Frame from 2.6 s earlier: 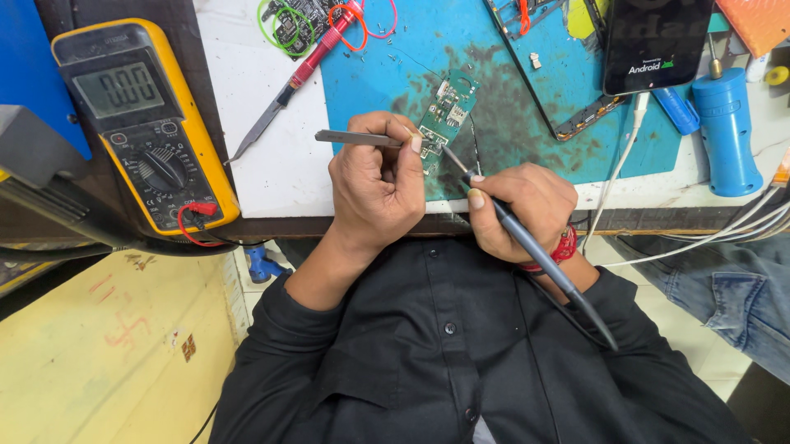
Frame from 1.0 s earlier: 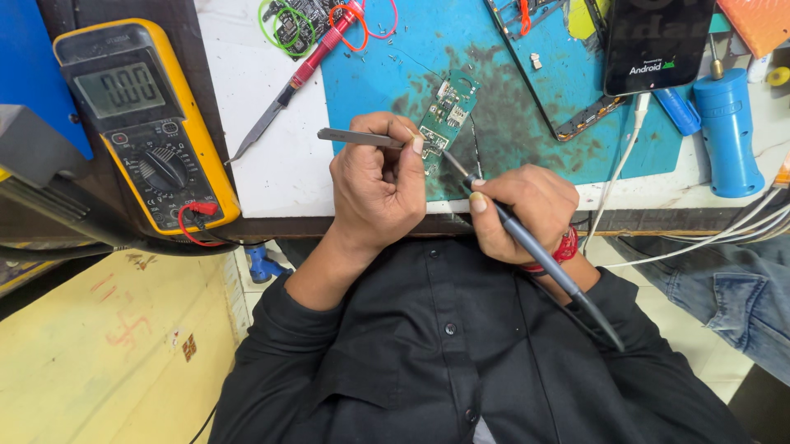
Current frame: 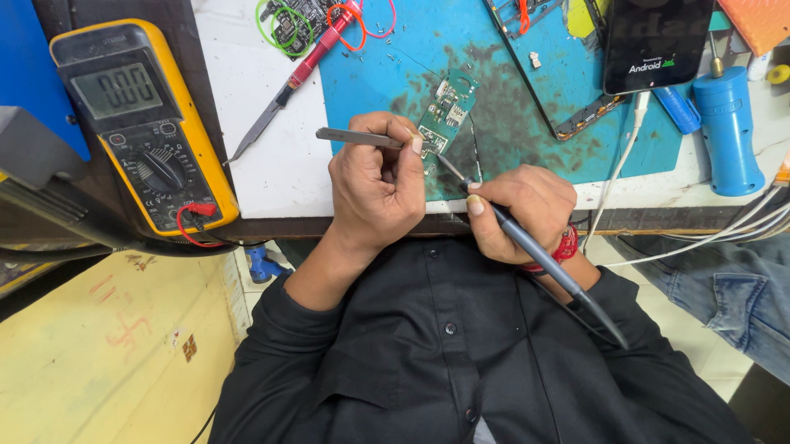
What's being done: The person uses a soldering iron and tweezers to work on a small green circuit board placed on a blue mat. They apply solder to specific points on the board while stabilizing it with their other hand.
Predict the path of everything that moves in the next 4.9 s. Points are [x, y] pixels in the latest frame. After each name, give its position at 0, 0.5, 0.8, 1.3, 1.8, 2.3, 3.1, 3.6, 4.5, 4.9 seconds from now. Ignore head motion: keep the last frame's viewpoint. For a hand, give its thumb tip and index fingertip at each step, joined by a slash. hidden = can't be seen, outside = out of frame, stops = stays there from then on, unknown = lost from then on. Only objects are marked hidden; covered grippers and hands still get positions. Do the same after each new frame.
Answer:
soldering iron: [513, 229] [513, 228] [514, 229] [513, 228] [517, 226] [517, 224] [519, 219] [524, 208] stops
right hand: [473, 192]/[481, 189] [472, 190]/[480, 187] [474, 190]/[481, 188] [474, 186]/[481, 183] [475, 185]/[483, 182] [477, 184]/[484, 181] [480, 179]/[488, 173] [484, 170]/[495, 160] [480, 169]/[492, 157] [482, 175]/[491, 172]

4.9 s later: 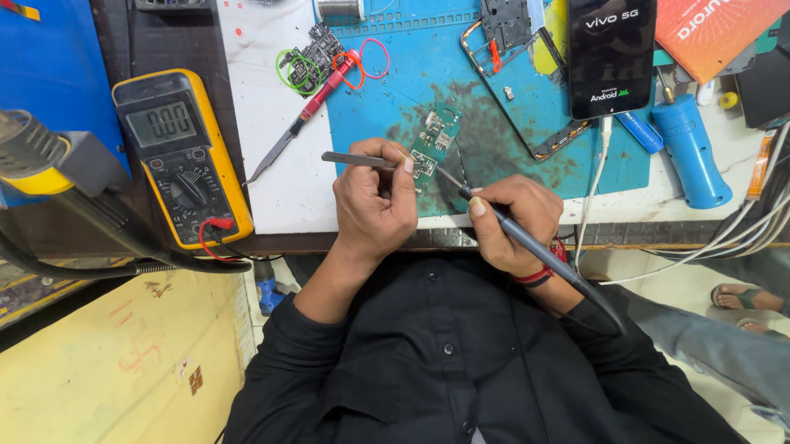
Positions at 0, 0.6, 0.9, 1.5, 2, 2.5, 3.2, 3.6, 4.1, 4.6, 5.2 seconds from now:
metal tweezers: [365, 160] [365, 160] [365, 160] [365, 159] [364, 160] [364, 162] [364, 161] [364, 161] [364, 169] [366, 179] [368, 182]
left hand: [407, 161]/[394, 151] [408, 161]/[394, 153] [409, 160]/[394, 152] [407, 159]/[393, 151] [408, 160]/[393, 151] [407, 161]/[394, 153] [406, 163]/[393, 152] [407, 162]/[394, 152] [406, 166]/[391, 159] [410, 177]/[395, 170] [413, 178]/[397, 169]
right hand: [474, 197]/[482, 194] [472, 193]/[482, 197] [472, 193]/[482, 197] [471, 192]/[481, 198] [474, 193]/[484, 199] [474, 194]/[485, 200] [474, 195]/[484, 199] [474, 195]/[484, 200] [475, 199]/[483, 203] [479, 209]/[488, 209] [480, 211]/[489, 209]

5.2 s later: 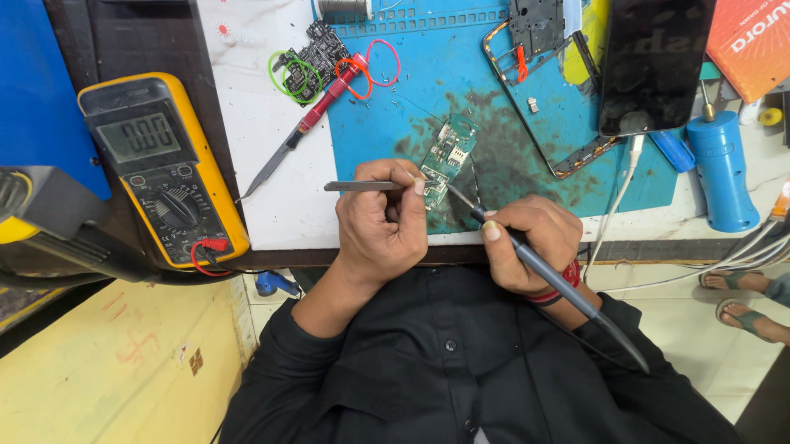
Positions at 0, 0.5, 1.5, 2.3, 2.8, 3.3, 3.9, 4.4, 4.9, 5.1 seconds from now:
soldering iron: [526, 253] [525, 254] [552, 247] [410, 131] [257, 44] outside outside hidden hidden hidden
metal tweezers: [370, 186] [369, 183] [363, 162] [316, 256] [339, 276] [352, 251] [620, 179] [590, 183] [564, 188] [554, 189]
small green circuit board: [446, 162] [445, 162] [444, 157] [432, 176] [425, 188] [425, 188] [445, 154] [421, 86] [417, 95] [413, 98]
left hand: [418, 182]/[403, 174] [417, 180]/[401, 173] [413, 161]/[397, 153] [357, 246]/[335, 240] [372, 267]/[351, 263] [384, 246]/[374, 237] [464, 190]/[440, 144] [426, 119]/[409, 78] [419, 124]/[400, 86] [407, 127]/[391, 90]
right hand: [489, 218]/[499, 217] [488, 217]/[499, 219] [513, 199]/[521, 197] [351, 96]/[340, 64] unknown

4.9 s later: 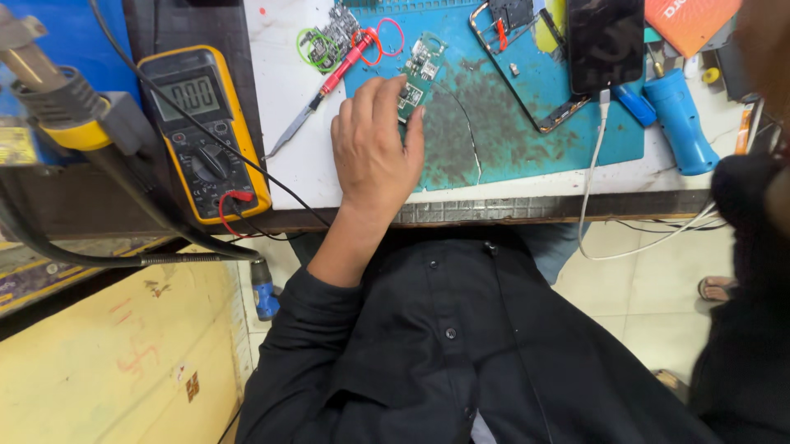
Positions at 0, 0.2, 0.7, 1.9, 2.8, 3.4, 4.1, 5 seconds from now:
metal tweezers: [549, 146] [541, 149] [533, 169] [512, 191] [560, 161] [551, 170] [566, 132] [562, 138]
small green circuit board: [417, 76] [414, 77] [413, 87] [413, 87] [413, 87] [413, 87] [398, 63] [417, 79]
left hand: [419, 113]/[401, 77] [408, 113]/[395, 78] [400, 150]/[395, 121] [419, 161]/[418, 142] [420, 162]/[419, 143] [431, 162]/[430, 135] [429, 130]/[423, 90] [378, 110]/[392, 62]
right hand: [717, 51]/[726, 25] [518, 134]/[517, 118] [495, 137]/[490, 122] [477, 181]/[482, 165] [525, 146]/[535, 133] [514, 153]/[525, 141] [532, 118]/[543, 106] [530, 126]/[542, 117]

